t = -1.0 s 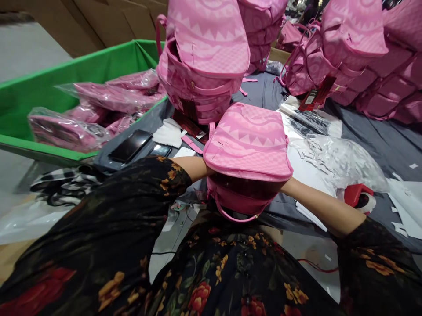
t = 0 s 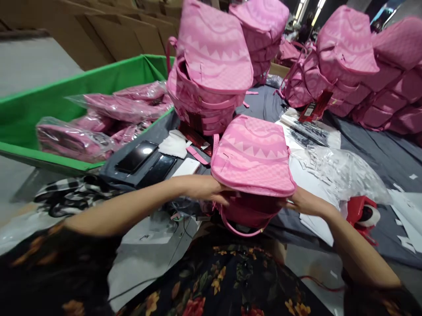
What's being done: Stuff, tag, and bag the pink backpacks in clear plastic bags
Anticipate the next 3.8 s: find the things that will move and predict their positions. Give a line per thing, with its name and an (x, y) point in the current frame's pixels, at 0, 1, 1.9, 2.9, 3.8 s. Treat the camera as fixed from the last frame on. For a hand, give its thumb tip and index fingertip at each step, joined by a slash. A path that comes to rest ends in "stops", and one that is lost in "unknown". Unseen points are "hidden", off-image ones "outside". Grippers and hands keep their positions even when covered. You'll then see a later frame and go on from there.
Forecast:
left hand: (219, 208)/(225, 200) (225, 157)/(226, 154) (228, 189)/(220, 194) unknown
right hand: (285, 205)/(277, 200) (228, 172)/(226, 169) (241, 170)/(239, 169) (225, 155)/(220, 154) (267, 218)/(264, 210)

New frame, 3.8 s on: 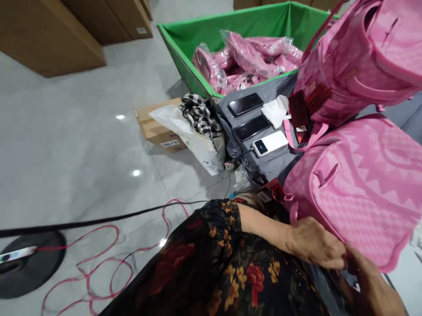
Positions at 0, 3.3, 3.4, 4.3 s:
pink patterned backpack: (356, 189) (413, 196) (359, 186) (347, 172)
right hand: (342, 263)/(339, 249) (315, 216)/(316, 224) (289, 196)/(286, 202) (374, 289)/(372, 294)

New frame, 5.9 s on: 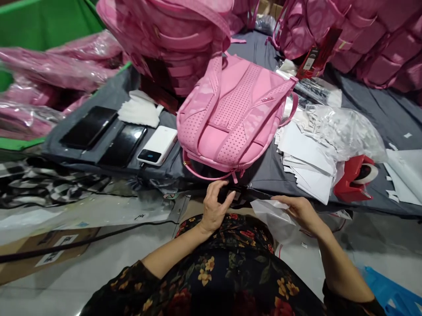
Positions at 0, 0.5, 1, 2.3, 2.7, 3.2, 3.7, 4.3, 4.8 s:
white tissue paper sheet: (277, 219) (291, 230) (290, 198) (250, 189) (250, 190) (261, 195) (250, 210) (252, 204) (253, 207)
left hand: (233, 193)/(231, 185) (236, 176)/(238, 194) (243, 185)/(236, 188) (237, 181)/(234, 174) (241, 179)/(235, 174) (241, 172)/(235, 170) (238, 173)/(234, 174) (242, 174)/(237, 171) (241, 176)/(238, 175)
right hand: (280, 204)/(271, 201) (274, 200)/(273, 205) (289, 190)/(281, 194) (246, 175)/(242, 170) (244, 175)/(244, 174) (256, 166)/(253, 165) (236, 178)/(236, 177) (243, 174)/(242, 170) (243, 179)/(242, 179)

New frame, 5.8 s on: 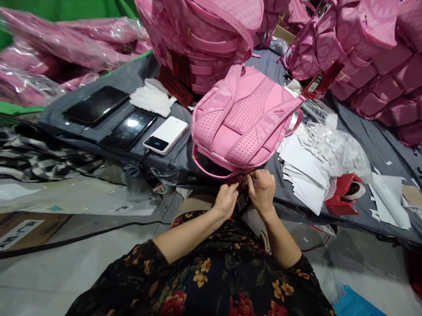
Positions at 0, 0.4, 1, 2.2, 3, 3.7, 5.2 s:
pink patterned backpack: (243, 118) (243, 118) (243, 118) (243, 118) (243, 118) (243, 118) (246, 161)
white tissue paper sheet: (252, 215) (256, 211) (254, 207) (251, 205) (249, 202) (244, 199) hidden
left hand: (243, 180)/(242, 179) (252, 178)/(249, 173) (254, 179)/(249, 178) (258, 181)/(251, 182) (252, 179)/(249, 174) (249, 176)/(247, 174) (232, 70)/(227, 69)
right hand: (249, 174)/(249, 179) (249, 174)/(252, 179) (252, 177)/(252, 178) (329, 194)/(329, 207) (252, 176)/(255, 178) (252, 178)/(254, 179) (286, 135)/(280, 136)

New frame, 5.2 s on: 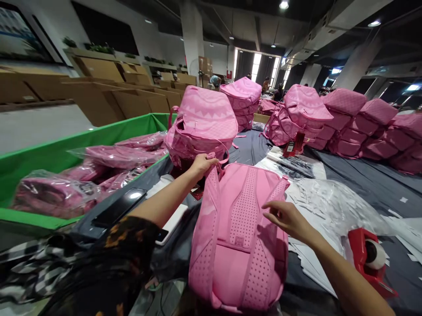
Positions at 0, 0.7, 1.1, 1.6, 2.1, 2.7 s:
left hand: (219, 163)/(217, 163) (216, 156)/(208, 164) (241, 162)/(238, 165) (259, 178)/(263, 172) (280, 176)/(285, 172) (257, 207)/(262, 213)
right hand: (264, 211)/(261, 209) (227, 169)/(229, 172) (216, 278)/(217, 269) (279, 172)/(284, 173) (282, 172)/(286, 170) (286, 161)/(289, 166)

